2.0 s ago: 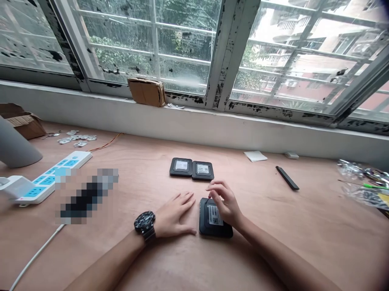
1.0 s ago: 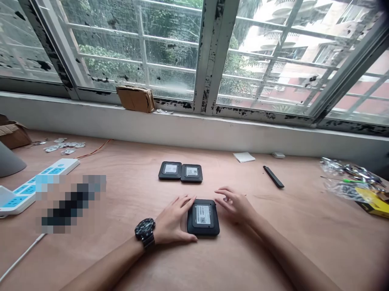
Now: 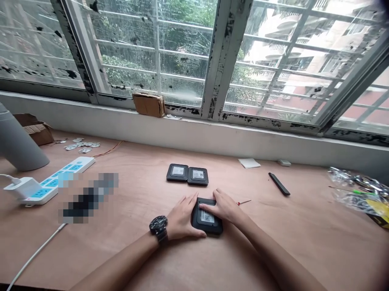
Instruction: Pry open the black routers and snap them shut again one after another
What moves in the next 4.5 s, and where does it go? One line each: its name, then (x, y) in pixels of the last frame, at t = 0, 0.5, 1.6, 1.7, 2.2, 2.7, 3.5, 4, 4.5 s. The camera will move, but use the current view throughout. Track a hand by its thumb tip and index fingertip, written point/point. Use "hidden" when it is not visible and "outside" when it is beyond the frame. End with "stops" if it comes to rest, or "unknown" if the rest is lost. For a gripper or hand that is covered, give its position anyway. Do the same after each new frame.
black router with green circuit board: (207, 219) (207, 219) (184, 213) (186, 212) (188, 211) (188, 211) (193, 212) (202, 218) (202, 218)
black router cover with white label: (207, 214) (207, 214) (217, 209) (218, 212) (217, 212) (216, 212) (227, 210) (229, 206) (202, 212)
left hand: (206, 239)/(201, 194) (204, 239)/(200, 192) (181, 230)/(178, 199) (183, 227)/(180, 197) (178, 231)/(178, 200) (175, 232)/(176, 201) (182, 231)/(187, 190) (182, 212)/(184, 190) (181, 208)/(184, 194)
right hand: (201, 205)/(213, 202) (201, 205)/(214, 202) (229, 210)/(226, 212) (231, 214)/(227, 216) (234, 214)/(229, 217) (230, 237)/(225, 196) (236, 219)/(236, 188) (230, 197)/(219, 181) (193, 232)/(188, 198)

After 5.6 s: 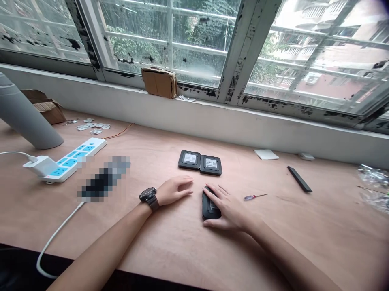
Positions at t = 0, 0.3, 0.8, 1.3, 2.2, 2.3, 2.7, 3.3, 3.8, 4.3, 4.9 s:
black router with green circuit board: (214, 209) (214, 210) (217, 209) (215, 208) (211, 204) (213, 207) (216, 209) (219, 208) (222, 210) stops
black router cover with white label: (214, 205) (214, 205) (217, 204) (216, 202) (212, 200) (214, 202) (217, 205) (219, 204) (222, 205) stops
small red-handled screwdriver: (254, 197) (254, 197) (254, 197) (254, 197) (243, 191) (243, 191) (236, 187) (235, 187) (236, 187) (219, 186) (221, 185)
left hand: (193, 193)/(197, 182) (193, 193)/(196, 182) (208, 219)/(210, 208) (208, 223)/(215, 218) (211, 218)/(213, 194) (213, 222)/(215, 196) (206, 219)/(209, 190) (209, 219)/(210, 190) (209, 218)/(210, 189) (194, 194)/(196, 186) (194, 194)/(197, 186)
right hand: (207, 228)/(203, 188) (205, 224)/(202, 190) (214, 228)/(217, 189) (216, 224)/(216, 190) (248, 195)/(246, 196) (250, 193)/(248, 194) (246, 183)/(239, 179) (242, 184)/(234, 180) (244, 181)/(237, 180) (225, 181)/(220, 181) (222, 179)/(228, 181)

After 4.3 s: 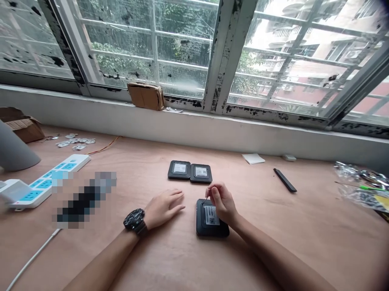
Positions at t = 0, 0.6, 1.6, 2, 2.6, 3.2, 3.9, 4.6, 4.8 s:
black router with green circuit board: (212, 221) (212, 221) (170, 207) (148, 176) (175, 168) (180, 169) stops
black router cover with white label: (212, 216) (212, 216) (170, 202) (147, 173) (175, 164) (180, 166) stops
black router with green circuit board: (201, 174) (201, 174) (201, 174) (201, 174) (210, 201) (209, 208) (221, 212) (216, 212) (216, 213)
black router cover with white label: (201, 171) (201, 171) (201, 171) (201, 171) (210, 197) (209, 204) (221, 208) (215, 208) (215, 209)
black router with white label: (179, 170) (179, 170) (179, 170) (179, 170) (195, 170) (201, 170) stops
small red-handled screwdriver: (208, 195) (210, 194) (238, 200) (246, 202) (246, 202) (244, 204) (248, 192) (229, 191) (229, 190)
left hand: (184, 206)/(186, 196) (185, 206)/(187, 196) (168, 222)/(180, 208) (157, 182)/(157, 173) (187, 176)/(187, 167) (204, 218)/(202, 195) (209, 224)/(213, 203) (205, 229)/(211, 209) (205, 230)/(211, 210)
right hand: (213, 189)/(209, 190) (210, 188)/(217, 189) (232, 201)/(228, 197) (199, 189)/(199, 175) (210, 222)/(206, 203) (242, 206)/(237, 202) (252, 189)/(247, 181) (235, 188)/(230, 185) (232, 186)/(227, 184)

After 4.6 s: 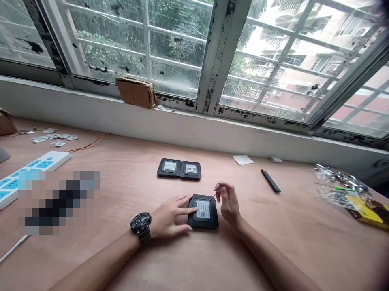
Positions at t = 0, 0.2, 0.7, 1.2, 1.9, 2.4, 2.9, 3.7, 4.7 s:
small red-handled screwdriver: (217, 192) (217, 191) (215, 192) (198, 192) (199, 190) (218, 193) (234, 196) stops
left hand: (191, 230)/(199, 210) (192, 231)/(199, 210) (191, 233)/(198, 211) (175, 210)/(179, 199) (175, 207)/(179, 198) (185, 229)/(188, 193) (195, 236)/(197, 192) (192, 236)/(194, 190) (191, 237)/(193, 189)
right hand: (223, 189)/(218, 186) (220, 187)/(215, 185) (222, 185)/(213, 185) (203, 182)/(197, 185) (204, 181)/(199, 183) (222, 197)/(219, 195) (209, 205)/(211, 201) (198, 209)/(209, 199) (197, 210)/(209, 200)

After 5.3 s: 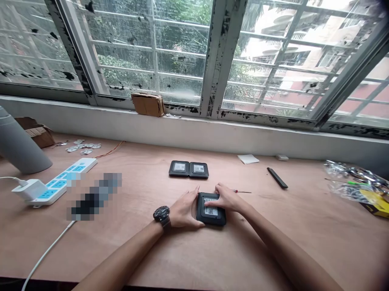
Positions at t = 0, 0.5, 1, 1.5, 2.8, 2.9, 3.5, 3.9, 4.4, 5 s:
black router with green circuit board: (211, 211) (208, 213) (185, 207) (196, 202) (196, 201) (200, 204) (207, 209) (207, 209) (207, 209) (208, 214)
black router cover with white label: (211, 207) (211, 204) (220, 203) (222, 206) (224, 205) (231, 203) (213, 202) (206, 204) (206, 205) (208, 209)
left hand: (203, 227)/(204, 186) (202, 229)/(201, 188) (184, 223)/(181, 197) (194, 216)/(193, 193) (184, 215)/(188, 186) (190, 219)/(194, 188) (180, 192)/(181, 186) stops
right hand: (205, 203)/(217, 197) (212, 198)/(217, 196) (232, 204)/(231, 207) (236, 208)/(234, 214) (236, 218)/(233, 188) (241, 212)/(240, 185) (206, 215)/(201, 186) (197, 224)/(193, 195) stops

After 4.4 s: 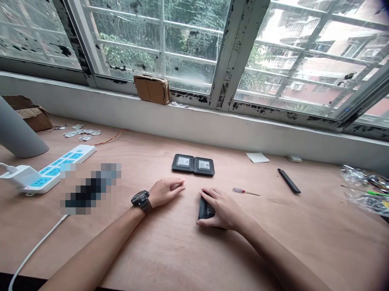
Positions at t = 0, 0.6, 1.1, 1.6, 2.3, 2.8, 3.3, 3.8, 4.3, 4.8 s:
black router with green circuit board: (211, 210) (213, 215) (212, 213) (216, 213) (215, 211) (218, 214) stops
black router cover with white label: (211, 205) (213, 210) (213, 208) (217, 208) (216, 207) (219, 210) stops
small red-handled screwdriver: (244, 192) (244, 192) (244, 192) (244, 192) (242, 190) (240, 190) (236, 197) (236, 190) (218, 188) (217, 189)
left hand: (184, 188)/(186, 184) (184, 188)/(186, 185) (186, 191)/(188, 187) (207, 228)/(217, 222) (196, 209)/(206, 202) (209, 232)/(212, 196) (197, 210)/(200, 193) (194, 204)/(197, 193) (191, 199)/(193, 192) (190, 199)/(193, 192)
right hand: (199, 226)/(198, 194) (198, 226)/(198, 197) (215, 241)/(213, 196) (233, 205)/(229, 187) (239, 190)/(235, 183) (252, 185)/(246, 180) (240, 191)/(231, 184) (242, 181)/(238, 183) (225, 181)/(218, 183) (219, 185)/(220, 186)

